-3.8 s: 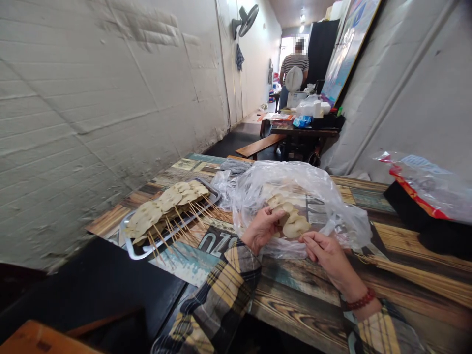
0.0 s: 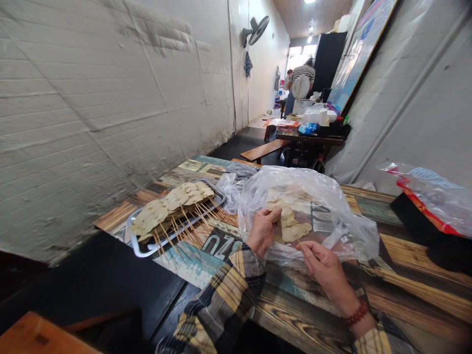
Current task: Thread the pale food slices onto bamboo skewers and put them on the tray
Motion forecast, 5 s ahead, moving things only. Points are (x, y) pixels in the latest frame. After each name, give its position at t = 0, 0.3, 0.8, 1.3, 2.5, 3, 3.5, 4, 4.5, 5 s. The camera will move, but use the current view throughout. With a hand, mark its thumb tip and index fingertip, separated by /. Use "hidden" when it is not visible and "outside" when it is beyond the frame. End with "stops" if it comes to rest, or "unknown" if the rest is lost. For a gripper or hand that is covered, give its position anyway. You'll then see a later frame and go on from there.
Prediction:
left hand: (284, 209)/(282, 209) (279, 205)/(278, 205) (276, 205)/(275, 206) (275, 203)/(273, 206) (285, 210)/(282, 209) (284, 211)/(278, 206) (292, 216)/(288, 210) (292, 218)/(286, 208) (299, 224)/(296, 213) (299, 223)/(292, 212)

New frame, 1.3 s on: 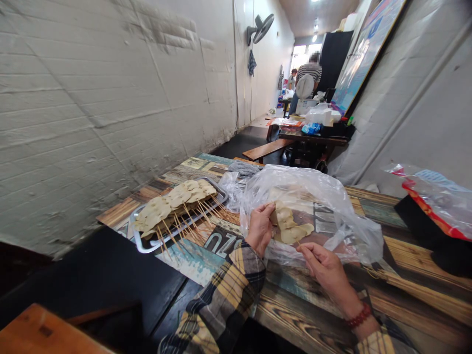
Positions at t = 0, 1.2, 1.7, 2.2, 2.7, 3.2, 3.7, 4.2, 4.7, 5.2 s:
bamboo skewer loaded with pale slices: (288, 226) (293, 226) (291, 225) (296, 223) (297, 222) (301, 220) (300, 220) (295, 222) (287, 224) (285, 225)
thin pale food slice: (274, 215) (279, 208) (277, 207) (286, 211) (284, 211) (288, 213) (288, 212) (283, 208) (275, 209) (274, 209)
left hand: (278, 203)/(276, 205) (288, 210)/(285, 208) (287, 211)/(281, 205) (295, 215)/(292, 209) (296, 218)/(289, 207) (303, 224)/(300, 212) (302, 223)/(295, 212) (290, 211)/(291, 210) (276, 202)/(277, 204) (275, 202)/(274, 204)

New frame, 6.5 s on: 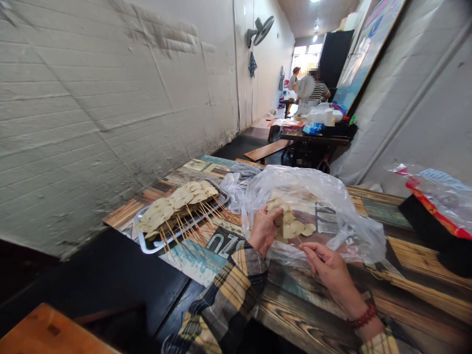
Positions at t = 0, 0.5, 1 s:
left hand: (287, 209)/(280, 204) (297, 217)/(291, 209) (295, 216)/(289, 210)

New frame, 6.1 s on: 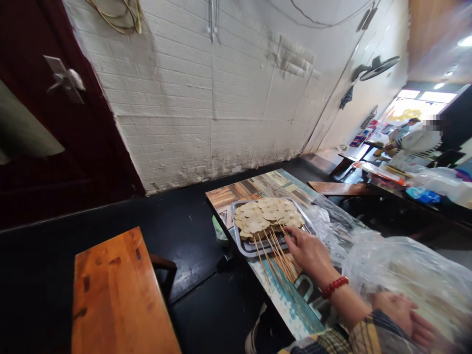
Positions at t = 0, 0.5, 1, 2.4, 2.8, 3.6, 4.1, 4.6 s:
bamboo skewer loaded with pale slices: (274, 216) (273, 214) (296, 209) hidden hidden hidden hidden hidden
right hand: (289, 236)/(285, 231) (286, 237)/(280, 231) (367, 310)/(352, 296) outside outside outside outside unknown

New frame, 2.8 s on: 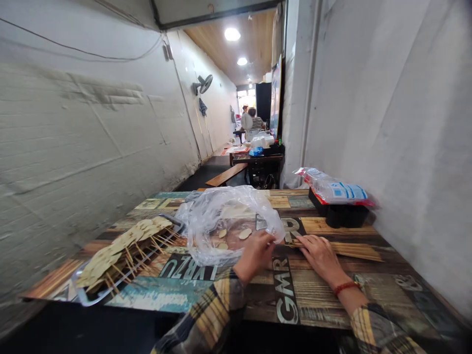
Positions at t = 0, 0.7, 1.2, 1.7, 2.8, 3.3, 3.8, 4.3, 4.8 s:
thin bamboo skewer: hidden hidden (219, 277) hidden (268, 262) (273, 264) (266, 257) (258, 250) (255, 251)
round pale food slice: (245, 233) (245, 233) (245, 233) (245, 233) (245, 233) (245, 233) (250, 237) (237, 231) (235, 229)
left hand: (272, 244)/(277, 244) (278, 257)/(281, 256) (202, 299)/(202, 309) (245, 304)/(246, 305) (228, 258)/(227, 256) (234, 236)/(235, 234) (248, 237)/(248, 239) (237, 229)/(236, 230) (235, 228)/(233, 228)
right hand: (304, 247)/(296, 239) (302, 255)/(297, 248) (301, 259)/(296, 248) unknown

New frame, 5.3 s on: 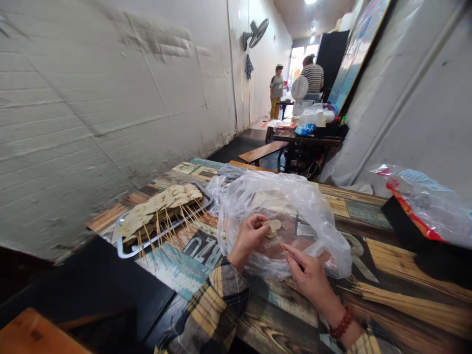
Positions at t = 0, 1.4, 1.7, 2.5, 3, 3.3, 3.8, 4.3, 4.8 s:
round pale food slice: (274, 226) (278, 232) (275, 233) (273, 235) (277, 234) (277, 234) (283, 238) (279, 234) (281, 235)
left hand: (272, 228)/(269, 225) (279, 234)/(273, 233) (274, 231)/(270, 230) (274, 233)/(269, 232) (277, 232)/(271, 232) (277, 233)/(272, 233) (281, 236)/(276, 234) (278, 229)/(277, 239) (281, 231)/(274, 243)

